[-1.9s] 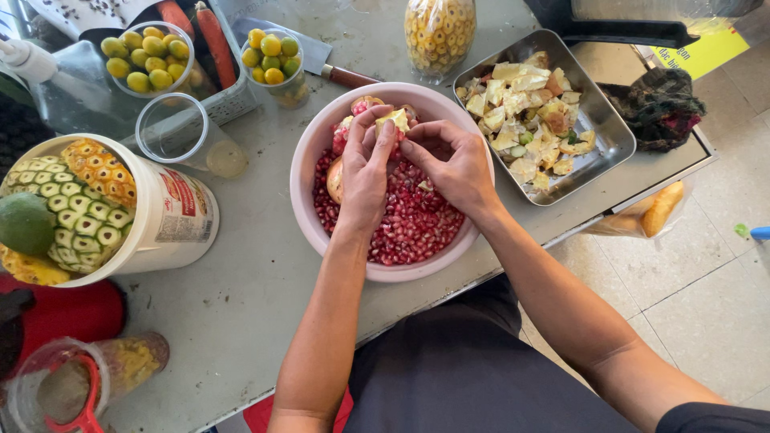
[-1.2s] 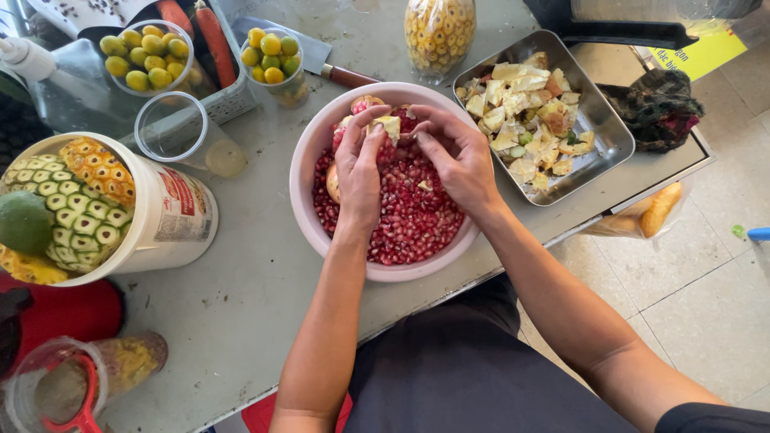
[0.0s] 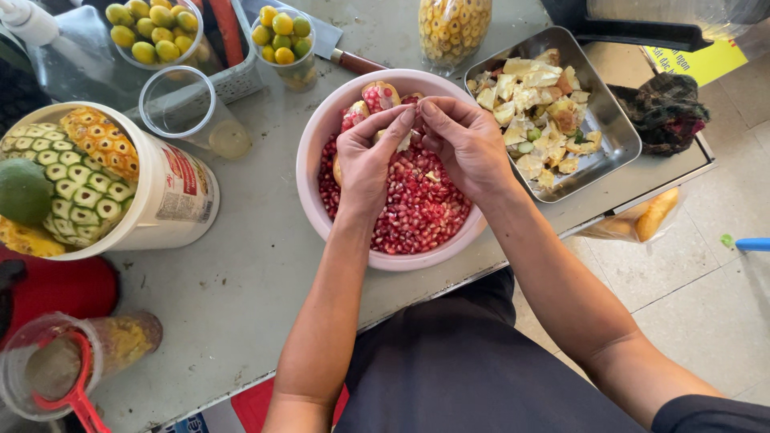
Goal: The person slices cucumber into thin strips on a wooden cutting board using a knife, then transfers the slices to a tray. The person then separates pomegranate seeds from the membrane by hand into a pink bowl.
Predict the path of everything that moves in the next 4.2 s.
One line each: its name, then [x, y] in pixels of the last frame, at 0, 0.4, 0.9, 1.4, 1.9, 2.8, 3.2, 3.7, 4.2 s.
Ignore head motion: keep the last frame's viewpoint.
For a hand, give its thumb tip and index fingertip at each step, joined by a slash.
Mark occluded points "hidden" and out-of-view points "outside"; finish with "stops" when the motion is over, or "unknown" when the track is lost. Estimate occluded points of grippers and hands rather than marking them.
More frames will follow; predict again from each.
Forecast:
pomegranate chunk with pale membrane: [395, 138] [385, 134] [390, 135] [395, 136] [392, 143] [395, 144] [393, 146] [397, 147] [413, 153]
left hand: [408, 118]/[412, 104] [387, 107]/[393, 94] [390, 109]/[399, 100] [394, 110]/[402, 102] [425, 129]/[424, 117] [415, 118]/[416, 109] [415, 119]/[416, 111] [423, 123]/[422, 115] [439, 141]/[435, 131]
right hand: [433, 108]/[423, 107] [429, 143]/[423, 134] [421, 165]/[425, 162] [435, 141]/[438, 135] [440, 116]/[433, 119] [445, 171]/[445, 162] [440, 166]/[447, 171] [451, 157]/[449, 152] [465, 137]/[464, 141]

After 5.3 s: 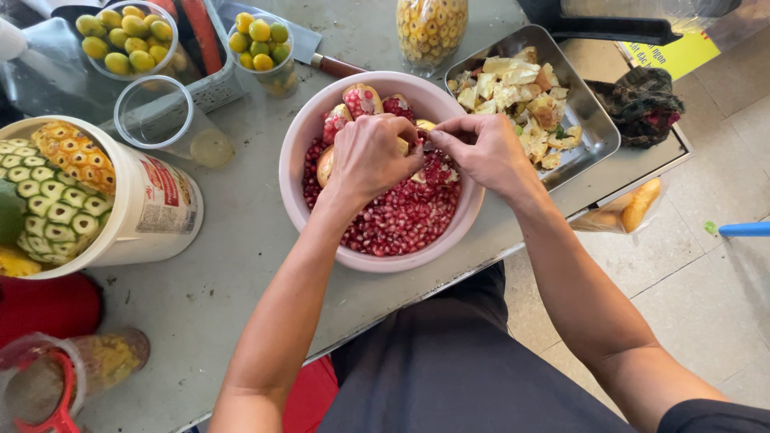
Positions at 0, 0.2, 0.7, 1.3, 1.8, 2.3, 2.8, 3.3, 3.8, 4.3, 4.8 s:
pomegranate chunk with pale membrane: [403, 146] [402, 149] [401, 155] [394, 143] [401, 130] [391, 126] [394, 118] [387, 116] [391, 111] [390, 113] [395, 117]
left hand: [422, 151]/[410, 143] [423, 153]/[411, 140] [424, 149]/[417, 141] [398, 107]/[406, 116] [378, 99]/[407, 94] [383, 115]/[382, 85] [380, 113]/[390, 85] [399, 128]/[379, 103] [401, 122]/[382, 90] [391, 122]/[387, 86] [389, 126]/[395, 83]
right hand: [435, 137]/[436, 135] [424, 136]/[424, 132] [427, 133]/[422, 141] [513, 110]/[510, 95] [456, 111]/[452, 96] [402, 117]/[405, 110] [406, 116]/[402, 99] [403, 113]/[402, 105] [412, 106]/[407, 104] [423, 105]/[413, 102] [409, 117]/[404, 103]

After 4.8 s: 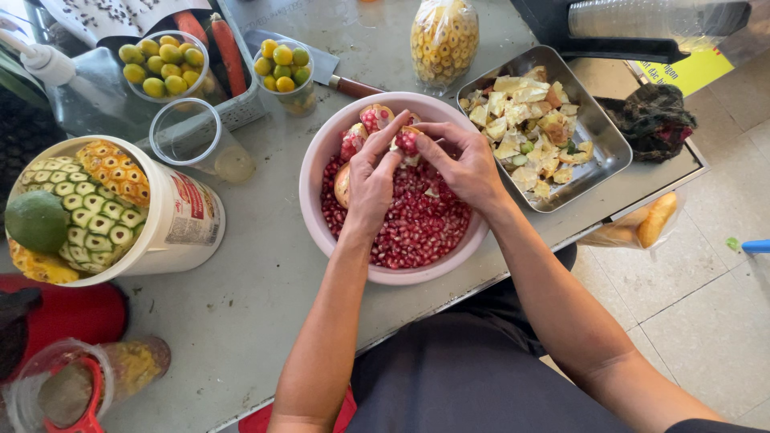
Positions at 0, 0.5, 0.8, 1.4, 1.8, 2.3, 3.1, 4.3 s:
pomegranate chunk with pale membrane: [407, 142] [385, 143] [382, 145] [396, 159] [400, 155] [406, 161] [401, 157] [418, 156]
left hand: [400, 151]/[406, 111] [375, 129]/[389, 128] [370, 128]/[383, 138] [391, 133]/[395, 143] [388, 120]/[406, 145] [395, 122]/[412, 153] [389, 129]/[406, 147] [402, 133]/[432, 140]
right hand: [419, 142]/[415, 129] [392, 160]/[389, 136] [390, 159]/[386, 138] [422, 138]/[414, 144] [474, 130]/[471, 115] [408, 173]/[405, 150] [404, 162]/[400, 146] [513, 117]/[520, 124]

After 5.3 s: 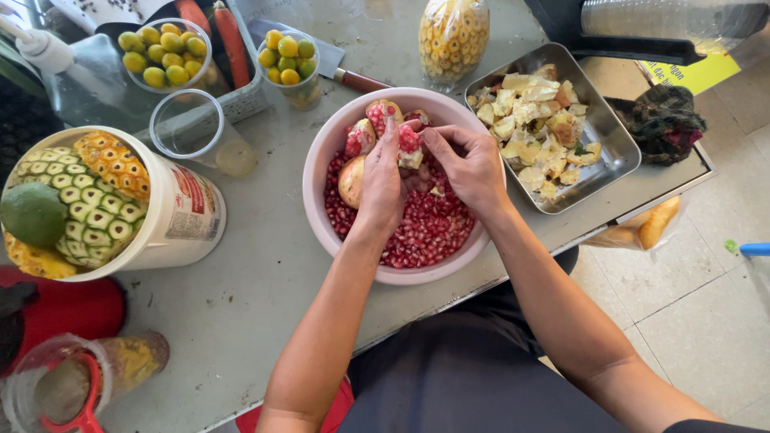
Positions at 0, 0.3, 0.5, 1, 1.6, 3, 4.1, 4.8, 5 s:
pomegranate chunk with pale membrane: [409, 144] [413, 149] [413, 151] [416, 151] [416, 150] [413, 144] [403, 127] [413, 122] [415, 126]
left hand: [388, 128]/[418, 124] [397, 132]/[420, 127] [398, 131]/[422, 127] [408, 138]/[423, 126] [408, 140]/[419, 118] [416, 149]/[405, 117] [394, 134]/[390, 113] [421, 147]/[400, 104] [411, 139]/[401, 117]
right hand: [426, 137]/[421, 139] [426, 141]/[423, 145] [428, 141]/[421, 145] [430, 138]/[426, 141] [437, 135]/[424, 141] [434, 136]/[429, 140] [437, 138]/[434, 129] [444, 140]/[435, 138] [477, 123]/[474, 119]

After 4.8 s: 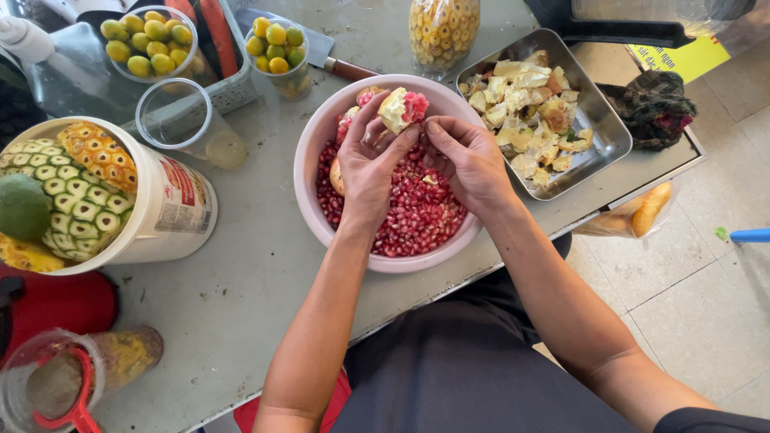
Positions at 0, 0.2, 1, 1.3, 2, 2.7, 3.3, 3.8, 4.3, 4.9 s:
left hand: [412, 134]/[390, 92] [401, 127]/[392, 105] [407, 132]/[400, 112] [395, 126]/[390, 107] [403, 128]/[395, 114] [404, 129]/[393, 111] [403, 128]/[394, 112] [398, 124]/[394, 115] [396, 129]/[393, 109] [408, 132]/[402, 108]
right hand: [436, 127]/[426, 126] [469, 110]/[466, 106] [430, 116]/[427, 112] [446, 109]/[438, 104] [438, 113]/[426, 116] [428, 123]/[425, 123] [432, 122]/[425, 121] [427, 126]/[423, 121] [437, 118]/[426, 113] [437, 115]/[429, 115]

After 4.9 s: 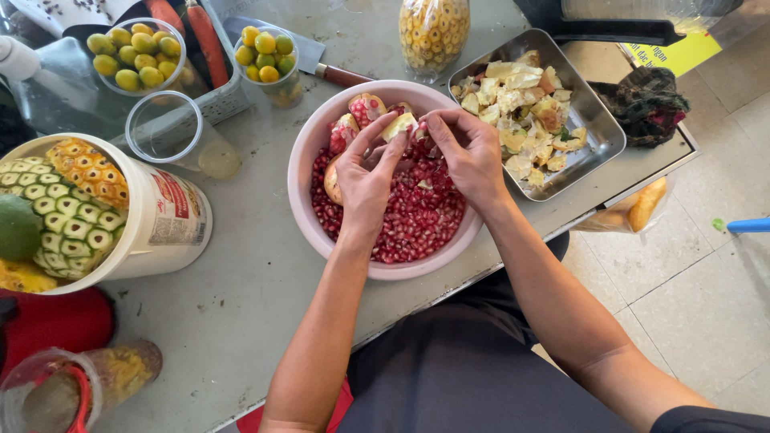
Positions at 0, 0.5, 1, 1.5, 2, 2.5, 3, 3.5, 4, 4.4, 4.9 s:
pomegranate chunk with pale membrane: [403, 127] [404, 131] [405, 129] [404, 129] [406, 130] [408, 132] [404, 127] [409, 133] [414, 139] [402, 153] [382, 152]
left hand: [403, 137]/[397, 113] [392, 134]/[388, 120] [392, 134]/[391, 116] [393, 133]/[390, 114] [404, 139]/[397, 117] [404, 140]/[397, 118] [396, 137]/[390, 117] [402, 138]/[401, 115] [405, 139]/[406, 124] [386, 135]/[407, 131] [399, 137]/[411, 147]
right hand: [431, 120]/[424, 119] [423, 130]/[416, 115] [419, 139]/[417, 111] [417, 138]/[417, 110] [424, 138]/[420, 115] [428, 139]/[423, 118] [426, 137]/[423, 112] [427, 128]/[415, 117] [430, 127]/[418, 126] [431, 127]/[419, 128] [421, 134]/[414, 132]

